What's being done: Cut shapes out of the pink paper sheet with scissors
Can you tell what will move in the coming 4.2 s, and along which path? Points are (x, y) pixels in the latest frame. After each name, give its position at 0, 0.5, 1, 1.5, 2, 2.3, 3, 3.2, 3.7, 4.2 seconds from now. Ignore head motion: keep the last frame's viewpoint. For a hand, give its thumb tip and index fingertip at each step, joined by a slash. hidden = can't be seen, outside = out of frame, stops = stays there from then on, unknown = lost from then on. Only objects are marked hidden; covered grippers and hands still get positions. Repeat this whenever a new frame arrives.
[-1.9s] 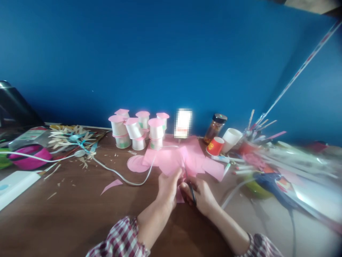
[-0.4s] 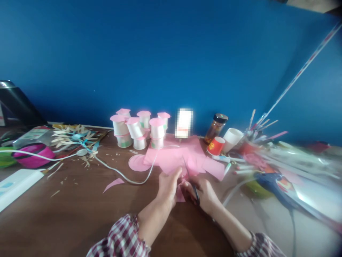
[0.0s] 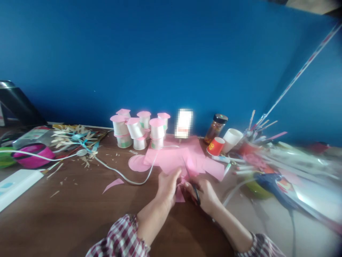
pink paper piece: (175, 163) (175, 163) (173, 159) (172, 154) (171, 154) (170, 156) (175, 158) (176, 160) stops
left hand: (184, 166)/(181, 169) (182, 166)/(180, 168) (179, 163)/(177, 164) (174, 159)/(173, 166) (175, 160)/(173, 165) (174, 160)/(170, 163) (182, 164)/(178, 164) (185, 167)/(182, 169) (187, 168)/(184, 172) (187, 168)/(185, 172)
right hand: (183, 185)/(190, 193) (183, 185)/(191, 193) (185, 182)/(189, 193) (191, 181)/(189, 195) (191, 185)/(190, 194) (187, 185)/(190, 195) (186, 184)/(189, 194) stops

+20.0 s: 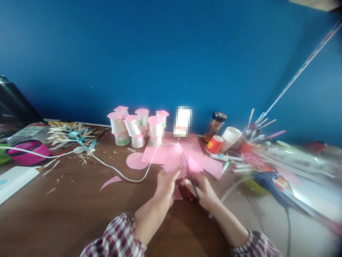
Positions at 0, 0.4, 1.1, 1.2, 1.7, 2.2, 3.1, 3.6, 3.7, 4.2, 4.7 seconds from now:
right hand: (183, 180)/(185, 187) (184, 180)/(186, 188) (183, 180)/(188, 190) stops

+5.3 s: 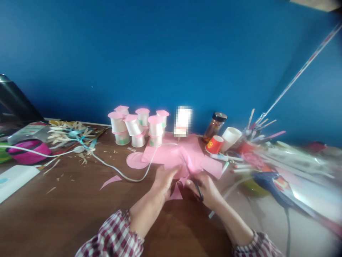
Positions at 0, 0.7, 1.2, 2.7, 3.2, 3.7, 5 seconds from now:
black-handled scissors: (193, 180) (195, 176) (198, 170) (193, 174) (195, 171) (191, 176) (189, 177)
pink paper piece: (176, 162) (181, 166) (169, 174) (175, 163) (179, 158) (180, 159) (176, 161)
left hand: (183, 164)/(179, 164) (190, 171)/(188, 171) (178, 172)/(175, 169) (176, 160)/(171, 162) (179, 161)/(175, 161) (181, 162)/(179, 163) (182, 163)/(180, 165)
right hand: (184, 182)/(192, 191) (188, 178)/(193, 186) (192, 171)/(192, 176) (190, 178)/(198, 180) (188, 175)/(191, 169) (184, 179)/(183, 180) (183, 179)/(183, 186)

